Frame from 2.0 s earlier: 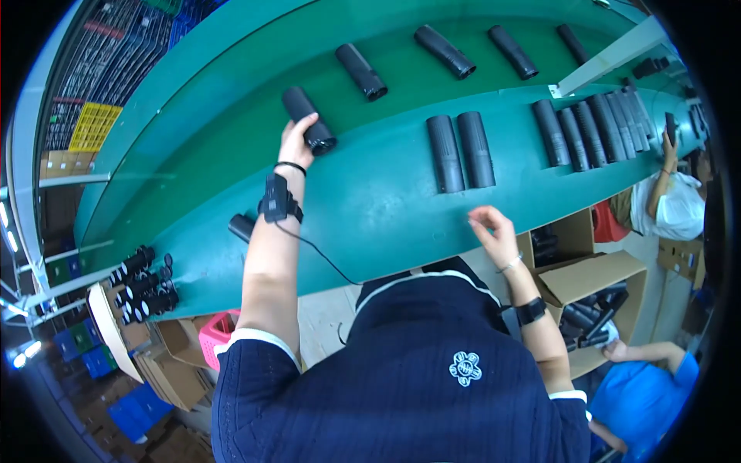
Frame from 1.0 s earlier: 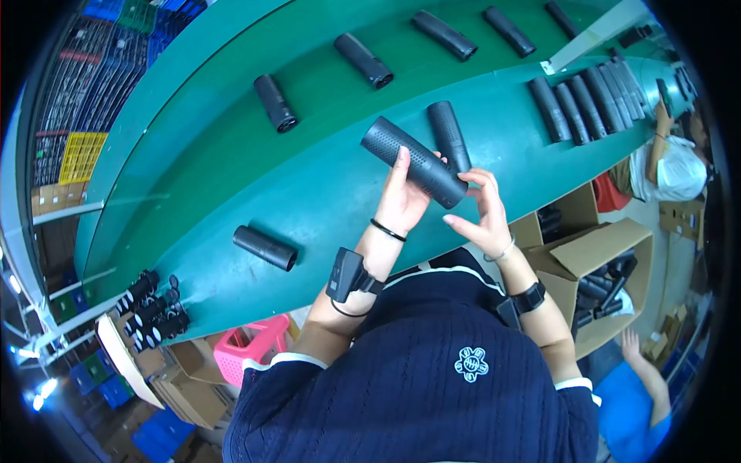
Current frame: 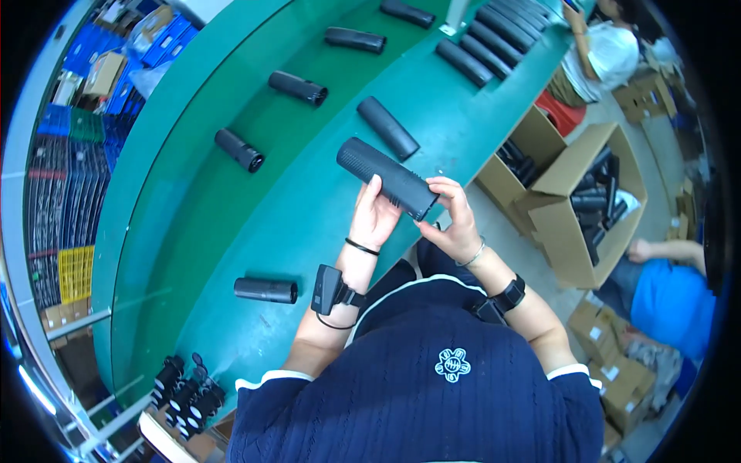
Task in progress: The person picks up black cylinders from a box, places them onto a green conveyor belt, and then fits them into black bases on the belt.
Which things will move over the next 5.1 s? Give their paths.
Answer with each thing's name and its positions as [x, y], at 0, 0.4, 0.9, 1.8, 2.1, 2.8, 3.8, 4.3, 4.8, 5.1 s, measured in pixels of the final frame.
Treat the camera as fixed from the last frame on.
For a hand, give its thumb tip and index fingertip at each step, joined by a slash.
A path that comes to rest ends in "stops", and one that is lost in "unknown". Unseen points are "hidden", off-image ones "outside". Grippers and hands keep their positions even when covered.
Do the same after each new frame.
black perforated cylinder: [388, 178] [442, 201] [509, 260] [262, 180] [234, 189] [203, 198] [204, 183] stops
black perforated cylinder: [388, 127] [388, 127] [388, 127] [388, 127] [388, 127] [388, 127] [398, 209] [402, 227] [198, 221] [183, 229]
left hand: [373, 178]/[386, 163] [424, 195]/[435, 174] [485, 224]/[495, 224] [253, 170]/[261, 164] [233, 184]/[227, 179] [209, 191]/[184, 206] [381, 204]/[399, 199] [401, 231]/[399, 216] [201, 213]/[191, 215] [188, 220]/[169, 238]
right hand: [421, 222]/[432, 185] [451, 247]/[472, 224] [492, 298]/[518, 286] [484, 290]/[485, 285] [480, 294]/[483, 288] [400, 164]/[414, 143] [417, 267]/[440, 234] [427, 287]/[447, 252] [432, 275]/[430, 263] [418, 256]/[415, 245]

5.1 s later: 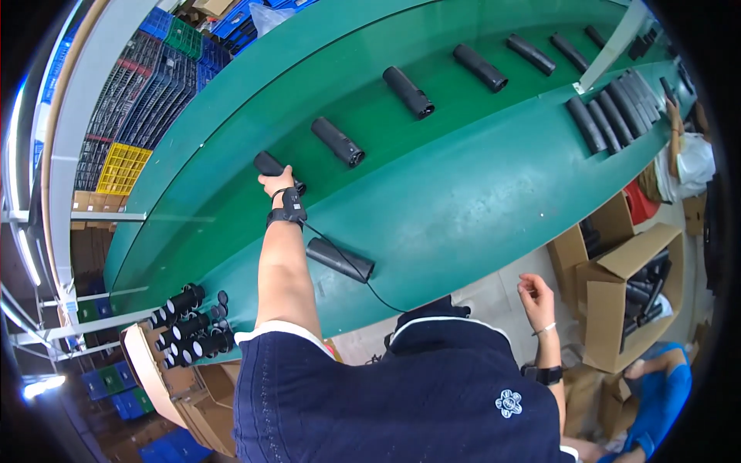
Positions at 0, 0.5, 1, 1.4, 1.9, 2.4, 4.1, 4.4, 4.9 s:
black perforated cylinder: [279, 174] [299, 159] stops
black cylinder: [340, 259] [340, 259] [272, 280] [240, 292] [256, 290] [251, 299] stops
black perforated cylinder: [586, 125] [586, 125] [586, 125] [586, 125] [586, 125] [585, 119] [494, 246] [394, 211] [254, 185]
left hand: [291, 167]/[260, 177] [322, 212]/[283, 213] [288, 276]/[252, 281] [253, 286]/[228, 286] [256, 271]/[223, 268] [349, 237]/[346, 221] [484, 237]/[492, 226] [386, 199]/[405, 200] [269, 189]/[246, 187]
right hand: [521, 288]/[522, 277] [507, 261]/[505, 251] [493, 256]/[489, 247] [485, 263]/[482, 254] [497, 268]/[495, 261] [590, 143]/[608, 139] [499, 294]/[526, 262] [482, 288]/[497, 250] [495, 279]/[495, 263]

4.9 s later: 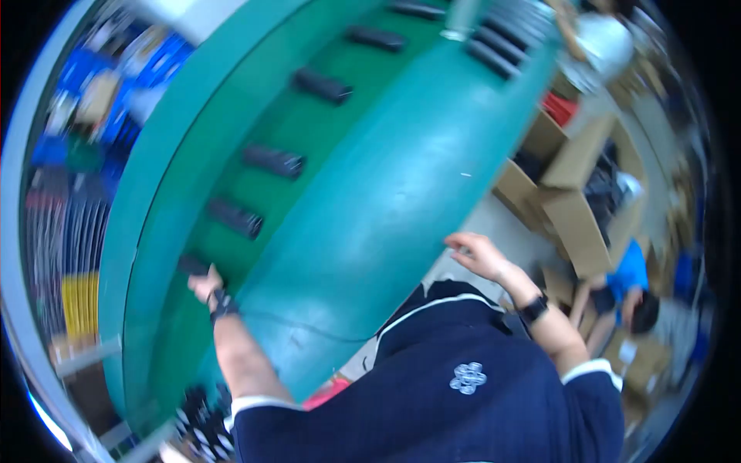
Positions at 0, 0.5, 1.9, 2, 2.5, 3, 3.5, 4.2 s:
black perforated cylinder: [199, 270] [244, 259] stops
black perforated cylinder: hidden hidden [587, 175] [582, 172] [577, 164] [581, 159] [499, 180] [285, 292]
black perforated cylinder: hidden hidden [597, 176] [592, 174] [580, 175] [595, 186] [528, 161] [447, 184]
left hand: [214, 267]/[194, 274] [273, 214]/[263, 204] [585, 170]/[575, 171] [581, 162]/[571, 168] [576, 149]/[567, 158] [571, 146]/[570, 154] [471, 175]/[490, 165] [277, 294]/[273, 279]
right hand: [454, 255]/[447, 241] [525, 228]/[523, 218] [594, 169]/[593, 164] [592, 170]/[591, 163] [585, 174]/[585, 164] [603, 205]/[593, 198] [556, 172]/[533, 167] [482, 179]/[455, 194]

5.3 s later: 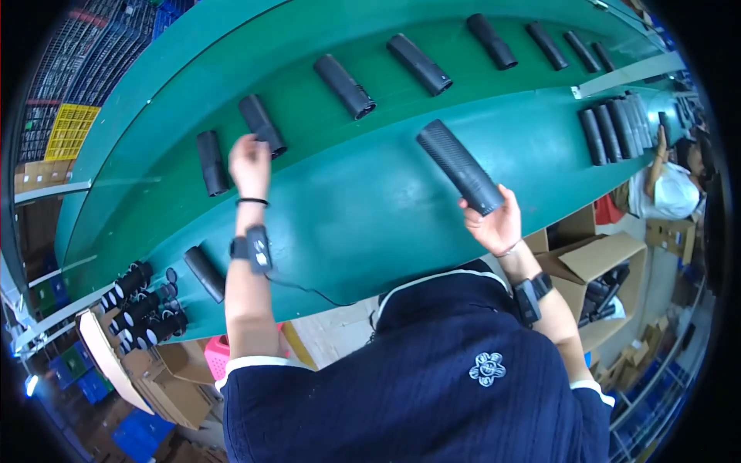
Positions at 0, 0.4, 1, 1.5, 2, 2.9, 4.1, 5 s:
black perforated cylinder: [212, 162] [212, 162] [212, 162] [212, 162] [212, 162] [236, 134] [249, 131] [249, 131]
black perforated cylinder: [460, 167] [411, 166] [386, 221] [263, 246] [164, 200] [186, 192] stops
left hand: [268, 147]/[258, 140] [412, 176]/[397, 150] [398, 206]/[356, 188] [269, 223]/[246, 222] [188, 198]/[160, 197] [255, 151]/[226, 129] [545, 240]/[542, 230] [193, 325]/[182, 322]
right hand: [502, 183]/[468, 182] [455, 181]/[429, 191] [452, 219]/[439, 224] [453, 228]/[446, 230] [436, 230]/[435, 230] [435, 231]/[433, 228] [565, 277]/[563, 273] [328, 292]/[322, 290]

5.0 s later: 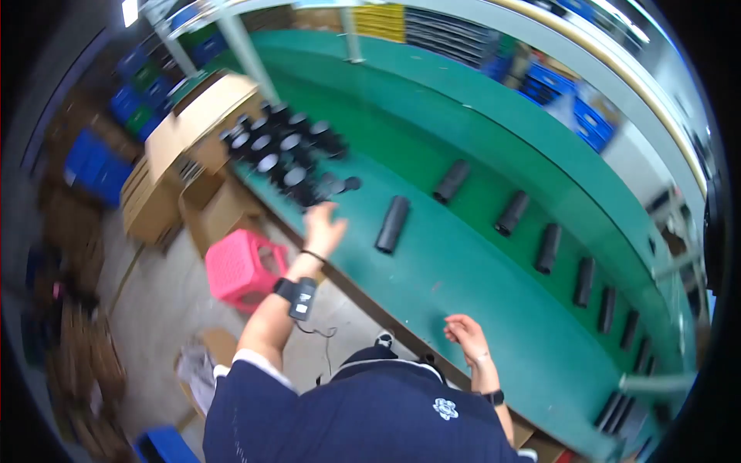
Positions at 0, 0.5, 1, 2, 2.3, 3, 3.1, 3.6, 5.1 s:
black perforated cylinder: [452, 181] [452, 181] [452, 181] [452, 181] [452, 181] [452, 181] [452, 181] [452, 181] [475, 199]
black base with post: [303, 188] [294, 191] [404, 146] [395, 125] stops
black base with post: hidden [332, 140] [332, 140] [355, 111] [350, 109] [338, 94] stops
black base with post: hidden hidden hidden hidden hidden [299, 153] [299, 153] [299, 153] [300, 80]
left hand: [347, 222]/[341, 209] [296, 175]/[284, 161] [409, 147]/[406, 128] [362, 117]/[363, 105] [363, 114]/[364, 99] [330, 103]/[332, 91] [333, 98]/[335, 87] [326, 105]/[328, 97] [301, 78]/[297, 69]
right hand: [452, 326]/[448, 322] [440, 297]/[438, 296] [426, 289]/[425, 287] [414, 274]/[414, 272] [409, 274]/[409, 272] [387, 247]/[388, 245] [385, 253]/[386, 251] [431, 159]/[442, 157] [452, 154]/[454, 155]

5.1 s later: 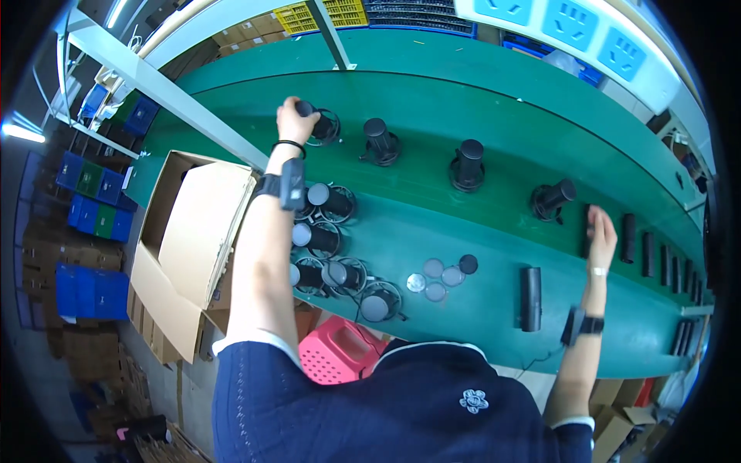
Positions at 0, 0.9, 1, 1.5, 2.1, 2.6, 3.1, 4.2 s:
black base with post: [317, 122] [329, 136] [329, 136] [329, 136] [329, 136] [329, 136] hidden hidden
black base with post: [379, 303] [376, 302] [373, 304] [383, 228] [382, 217] hidden hidden hidden
black base with post: [343, 275] [343, 275] [343, 275] [351, 265] [361, 254] hidden hidden hidden
left hand: [317, 117]/[300, 103] [332, 211]/[342, 190] [327, 244]/[336, 217] [352, 261]/[348, 249] [358, 243]/[349, 222] [499, 344]/[506, 335] [566, 411]/[569, 406] [632, 423]/[632, 421]
right hand: [598, 216]/[592, 209] [396, 329]/[370, 297] [386, 327]/[359, 303] [387, 239]/[377, 210] [509, 284]/[528, 266] [520, 353]/[538, 339] [528, 439]/[533, 434] [605, 442]/[605, 439]

